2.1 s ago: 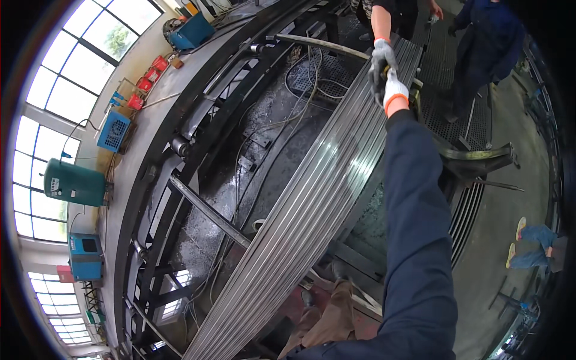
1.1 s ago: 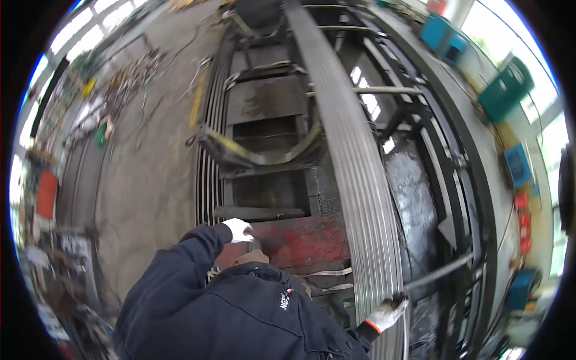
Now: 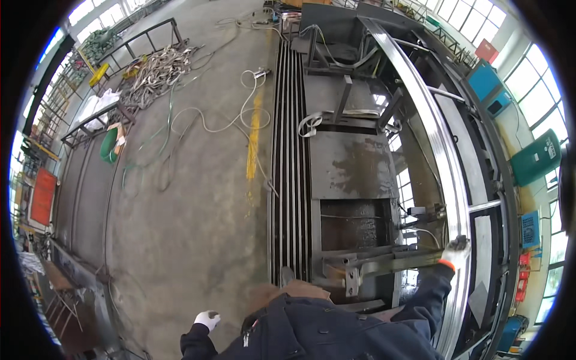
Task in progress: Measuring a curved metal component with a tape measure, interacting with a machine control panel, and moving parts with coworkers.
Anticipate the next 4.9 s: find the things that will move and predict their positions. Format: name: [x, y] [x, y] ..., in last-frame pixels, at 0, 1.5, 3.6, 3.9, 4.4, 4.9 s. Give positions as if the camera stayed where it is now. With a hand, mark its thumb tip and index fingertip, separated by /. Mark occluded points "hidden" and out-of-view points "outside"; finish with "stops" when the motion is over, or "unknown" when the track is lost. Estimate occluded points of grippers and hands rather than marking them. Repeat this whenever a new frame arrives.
long measuring tape: hidden [423, 55] [387, 34] stops
left hand: [221, 316]/[217, 315] [320, 34]/[322, 35] [375, 21]/[374, 24] [363, 19]/[362, 21] [360, 19]/[359, 21] [381, 28]/[384, 29]
right hand: [466, 240]/[467, 236] [402, 50]/[400, 52] [385, 31]/[383, 32] [384, 33]/[382, 34] [388, 37]/[386, 37] [384, 35]/[382, 34]

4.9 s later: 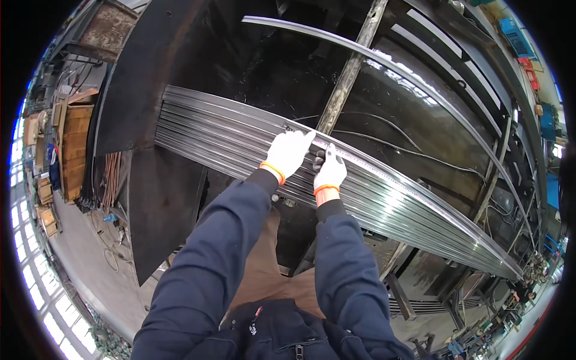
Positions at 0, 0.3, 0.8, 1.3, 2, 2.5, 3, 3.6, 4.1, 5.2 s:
long measuring tape: [378, 175] [371, 168] [404, 177] [429, 190] [444, 197] [445, 198] [446, 199] [445, 199] [448, 199] [451, 199]
left hand: [306, 148]/[311, 133] [297, 143]/[306, 128] [299, 137]/[306, 125] [297, 132]/[305, 118] [299, 124]/[307, 113] [299, 124]/[307, 113] [302, 126]/[310, 115] [305, 126]/[313, 116] [307, 124]/[314, 115] [310, 124]/[318, 115]
right hand: [332, 148]/[326, 152] [327, 144]/[321, 149] [332, 148]/[325, 153] [395, 194]/[385, 197] [369, 301]/[363, 303] [364, 308]/[358, 309] [362, 311]/[356, 312] [361, 313]/[356, 314] [361, 314]/[355, 315] [363, 317]/[358, 319]

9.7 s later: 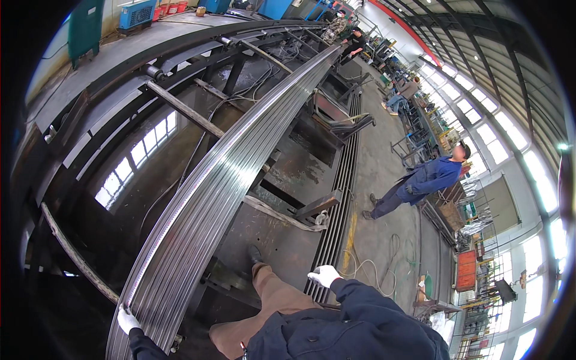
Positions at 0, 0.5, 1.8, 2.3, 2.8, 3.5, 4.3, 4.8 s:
long measuring tape: [203, 175] [202, 173] [232, 152] [291, 64] [348, 85] [393, 83] [404, 81] [406, 85]
left hand: [126, 309]/[122, 303] [127, 307]/[123, 306] [138, 227]/[118, 227] [185, 112]/[177, 114] [315, 91]/[312, 94] [380, 85]/[378, 88] [399, 88]/[397, 88] [390, 108]/[387, 108]
right hand: [310, 276]/[313, 280] [310, 277]/[313, 281] [330, 223]/[327, 227] [342, 207]/[339, 211] [356, 200]/[354, 204] [383, 175]/[382, 179] [402, 153]/[402, 156] [410, 129]/[409, 130]

